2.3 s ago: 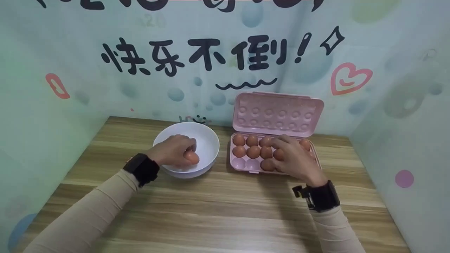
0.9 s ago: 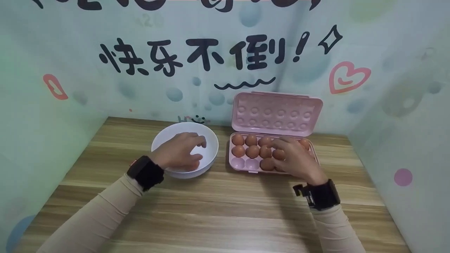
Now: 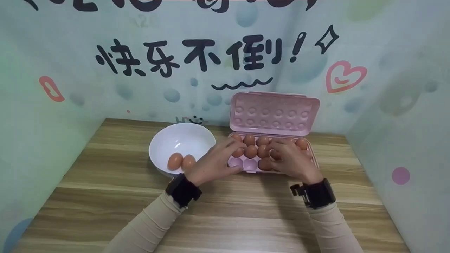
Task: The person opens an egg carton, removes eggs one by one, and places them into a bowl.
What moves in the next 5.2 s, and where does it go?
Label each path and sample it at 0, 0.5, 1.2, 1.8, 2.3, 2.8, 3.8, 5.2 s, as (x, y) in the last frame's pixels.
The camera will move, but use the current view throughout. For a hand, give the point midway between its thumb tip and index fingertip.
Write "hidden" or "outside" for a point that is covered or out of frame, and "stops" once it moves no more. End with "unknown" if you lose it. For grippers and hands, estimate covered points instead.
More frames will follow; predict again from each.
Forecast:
brown egg: (265, 164) (265, 164) (266, 164) (263, 154) (252, 154) (247, 157) (205, 139) (168, 160)
left hand: (243, 152) (247, 158) (246, 159) (244, 150) (248, 151) (248, 152) (210, 135) (171, 153)
right hand: (264, 154) (264, 157) (265, 159) (260, 149) (252, 148) (248, 151) (268, 149) (273, 158)

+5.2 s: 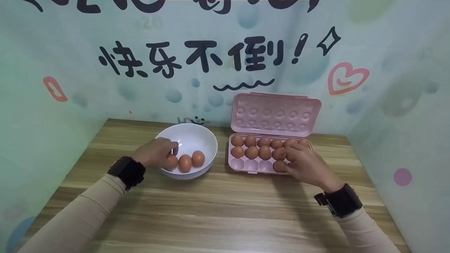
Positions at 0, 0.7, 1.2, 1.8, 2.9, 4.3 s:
brown egg: (171, 162) (173, 160) (179, 156) (185, 150) stops
brown egg: (280, 167) (280, 167) (280, 167) (280, 166) (272, 156) (245, 156)
left hand: (174, 155) (179, 151) (213, 152) (246, 164) (249, 157) (247, 152)
right hand: (277, 158) (279, 160) (278, 159) (279, 160) (269, 150) (262, 152)

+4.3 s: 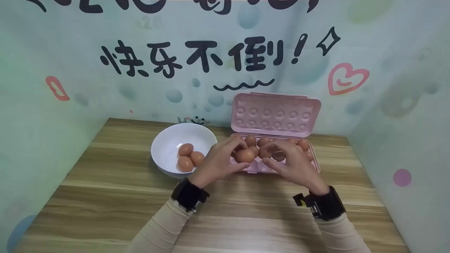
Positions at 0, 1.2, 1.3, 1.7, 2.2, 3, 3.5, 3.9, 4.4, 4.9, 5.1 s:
brown egg: (245, 155) (176, 151) (176, 153) (175, 158) (174, 162) (174, 159) stops
left hand: (246, 151) (179, 148) (178, 149) (180, 152) (181, 154) (210, 146) (244, 154) (253, 160) (253, 161) (251, 160) (250, 158)
right hand: (261, 151) (274, 149) (274, 148) (274, 149) (278, 150) (288, 152) (291, 158) (291, 159) (293, 162) (293, 162) (288, 158)

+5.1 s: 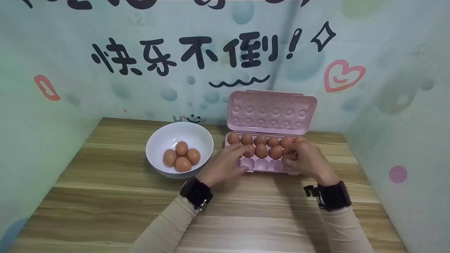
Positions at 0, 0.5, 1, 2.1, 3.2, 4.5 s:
brown egg: (290, 157) (272, 151) (258, 155) (203, 147) (170, 164) (172, 164)
left hand: (248, 156) (253, 150) (258, 151) (207, 143) (169, 159) (228, 144)
right hand: (286, 154) (269, 144) (260, 148) (271, 143) (291, 148) (301, 154)

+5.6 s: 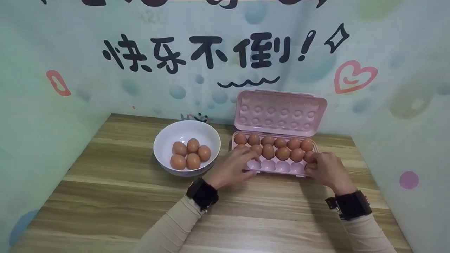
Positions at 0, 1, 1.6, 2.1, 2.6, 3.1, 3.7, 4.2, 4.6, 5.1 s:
brown egg: (311, 168) (271, 155) (261, 158) (245, 151) (212, 148) (204, 156) (201, 162) stops
left hand: (255, 162) (258, 151) (262, 153) (247, 145) (213, 144) (203, 152) (201, 156) (207, 145) (223, 139) (222, 144)
right hand: (310, 163) (271, 146) (262, 150) (264, 147) (268, 143) (268, 143) (267, 145) (264, 144) (257, 141) (242, 144)

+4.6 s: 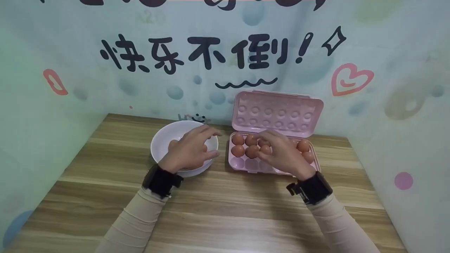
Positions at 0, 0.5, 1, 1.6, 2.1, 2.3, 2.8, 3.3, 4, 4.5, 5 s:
brown egg: (238, 151) (238, 151) (236, 150) (238, 148) (242, 150) (242, 152) (237, 157) (219, 147) (170, 143) (166, 148) (166, 152)
left hand: (220, 139) (219, 144) (219, 146) (217, 143) (225, 143) (228, 145) (237, 152) (219, 143) (169, 137) (165, 141) (166, 142)
right hand: (254, 142) (239, 145) (235, 151) (235, 142) (241, 144) (242, 145) (238, 150) (242, 147) (250, 142) stops

